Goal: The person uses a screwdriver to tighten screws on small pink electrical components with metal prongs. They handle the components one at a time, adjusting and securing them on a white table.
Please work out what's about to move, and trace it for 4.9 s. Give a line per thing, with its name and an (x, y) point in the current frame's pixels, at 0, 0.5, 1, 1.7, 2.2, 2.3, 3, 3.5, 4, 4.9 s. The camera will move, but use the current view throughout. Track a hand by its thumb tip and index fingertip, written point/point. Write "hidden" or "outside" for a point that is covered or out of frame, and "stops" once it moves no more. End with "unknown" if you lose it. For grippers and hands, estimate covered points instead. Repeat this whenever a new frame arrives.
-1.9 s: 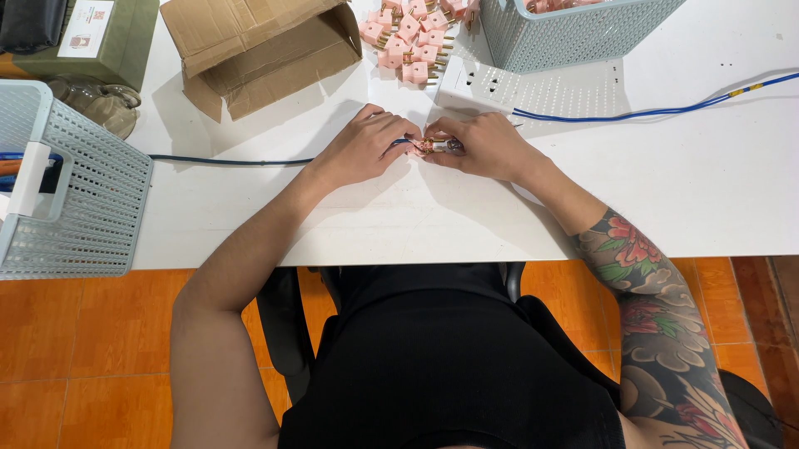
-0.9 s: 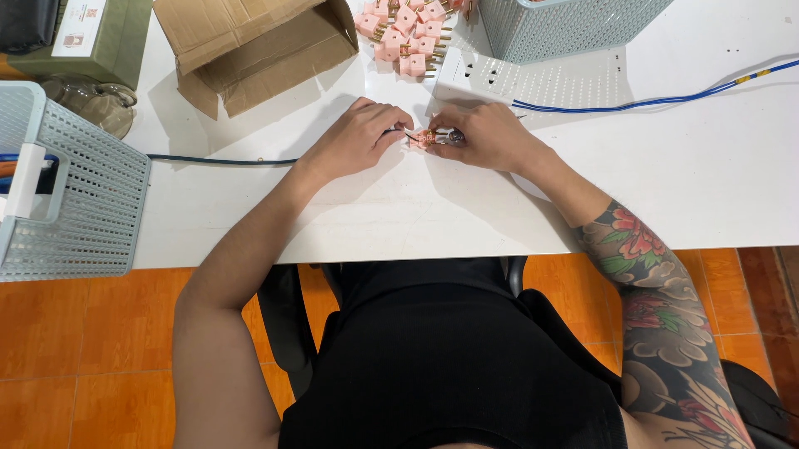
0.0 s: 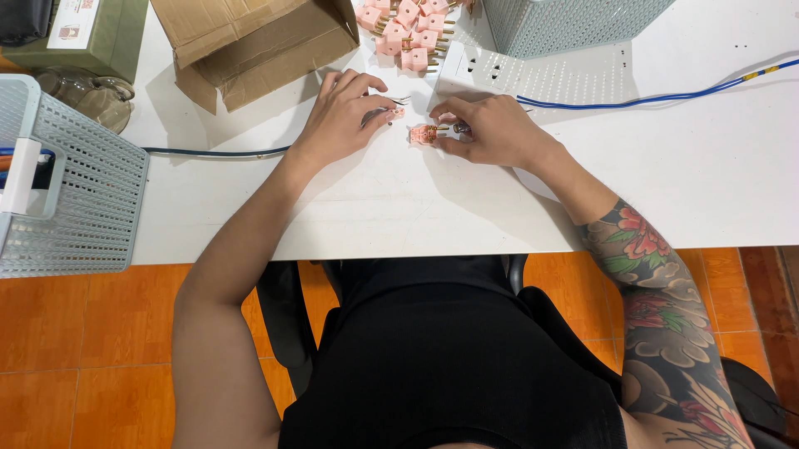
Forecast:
clear-handled screwdriver: (461, 127) (456, 123) (456, 124) (454, 128) (462, 121) (460, 120) (460, 124) (471, 112) (460, 125) (496, 60)
pink plug cover: (397, 112) (408, 116) (410, 114) (415, 118) (421, 116) (425, 116) (441, 117) stops
left hand: (394, 114)/(393, 110) (402, 112)/(403, 111) (402, 111)/(405, 110) (416, 119)/(415, 114) (423, 115)/(426, 110) (423, 115)/(426, 112) (427, 121)/(429, 120) (420, 152)/(415, 124) (418, 145)/(414, 128) (435, 139)/(431, 125)
right hand: (437, 143)/(437, 116) (429, 125)/(433, 111) (428, 123)/(431, 110) (422, 124)/(422, 112) (428, 112)/(428, 103) (428, 115)/(426, 100) (425, 134)/(427, 106) (443, 128)/(441, 107) (432, 142)/(432, 127) (492, 65)/(486, 74)

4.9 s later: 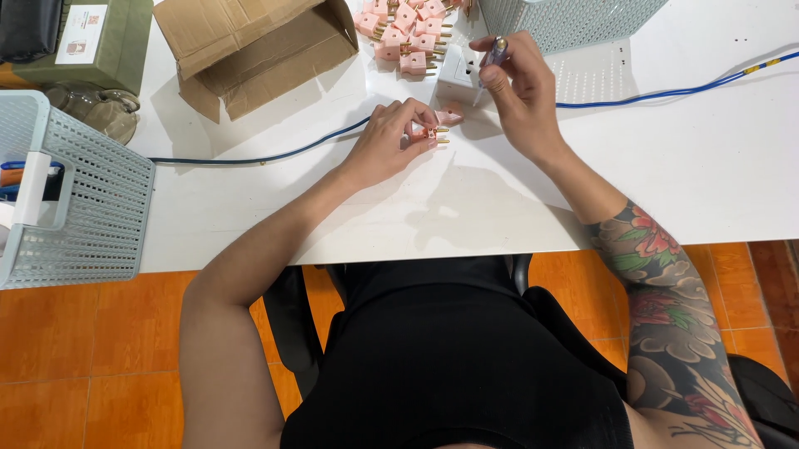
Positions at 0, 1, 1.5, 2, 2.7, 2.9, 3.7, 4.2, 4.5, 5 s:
clear-handled screwdriver: (491, 62) (452, 107) (450, 108) (447, 112) (445, 114) (444, 112) (437, 120) stops
right hand: (486, 67)/(481, 76) (451, 109)/(444, 84) (449, 112)/(443, 88) (444, 116)/(438, 95) (440, 120)/(437, 87) (438, 122)/(447, 80) (428, 126)/(431, 102) (441, 118)/(424, 100) (437, 124)/(424, 100) (434, 122)/(423, 100)

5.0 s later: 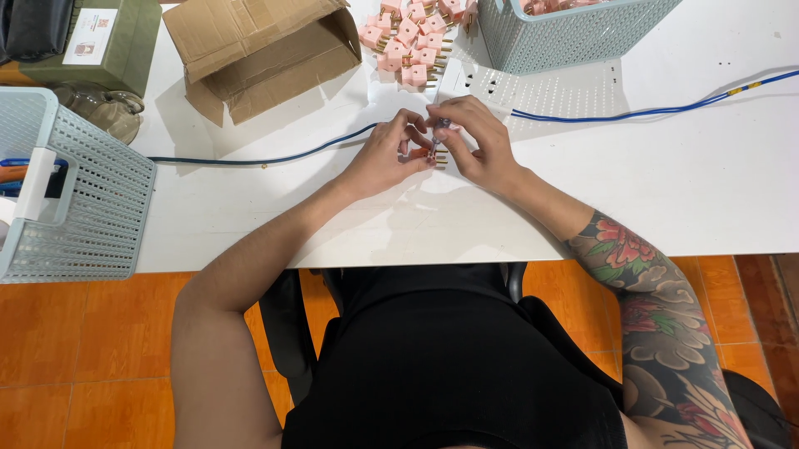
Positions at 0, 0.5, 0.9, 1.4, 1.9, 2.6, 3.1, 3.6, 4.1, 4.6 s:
clear-handled screwdriver: (439, 130) (439, 132) (440, 131) (439, 133) (441, 132) (442, 125) (443, 126) (440, 127) (459, 115) (468, 102)
left hand: (433, 163)/(426, 130) (435, 163)/(426, 132) (435, 164)/(427, 131) (434, 164)/(427, 132) (432, 165)/(426, 132) (430, 165)/(427, 133) (432, 164)/(429, 135) (429, 161)/(425, 138) (429, 160)/(422, 136) (414, 147)/(408, 136)
right hand: (437, 130)/(427, 109) (430, 136)/(427, 115) (434, 134)/(426, 113) (438, 131)/(424, 111) (431, 137)/(429, 113) (439, 129)/(431, 98) (438, 127)/(434, 104) (444, 127)/(431, 101) (461, 115)/(461, 84) (467, 105)/(470, 69)

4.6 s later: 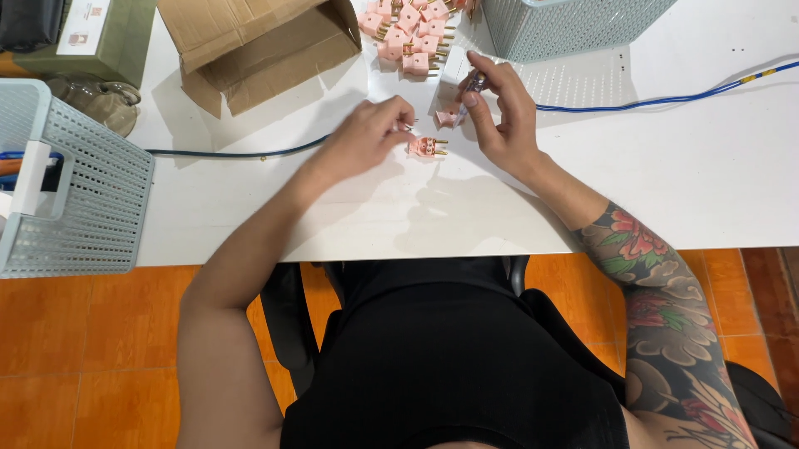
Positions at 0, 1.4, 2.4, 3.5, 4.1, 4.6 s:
clear-handled screwdriver: (471, 91) (457, 92) (433, 98) stops
pink plug cover: (446, 118) (436, 118) (430, 121) (426, 135) (416, 144) (418, 144)
left hand: (415, 138)/(409, 126) (426, 127)/(429, 121) (417, 123)/(425, 116) (406, 161)/(404, 122) (407, 165)/(403, 121) (414, 161)/(408, 132)
right hand: (470, 94)/(473, 56) (462, 99)/(461, 85) (447, 118)/(442, 103) (426, 148)/(431, 130) (417, 156)/(418, 138) (422, 160)/(426, 134)

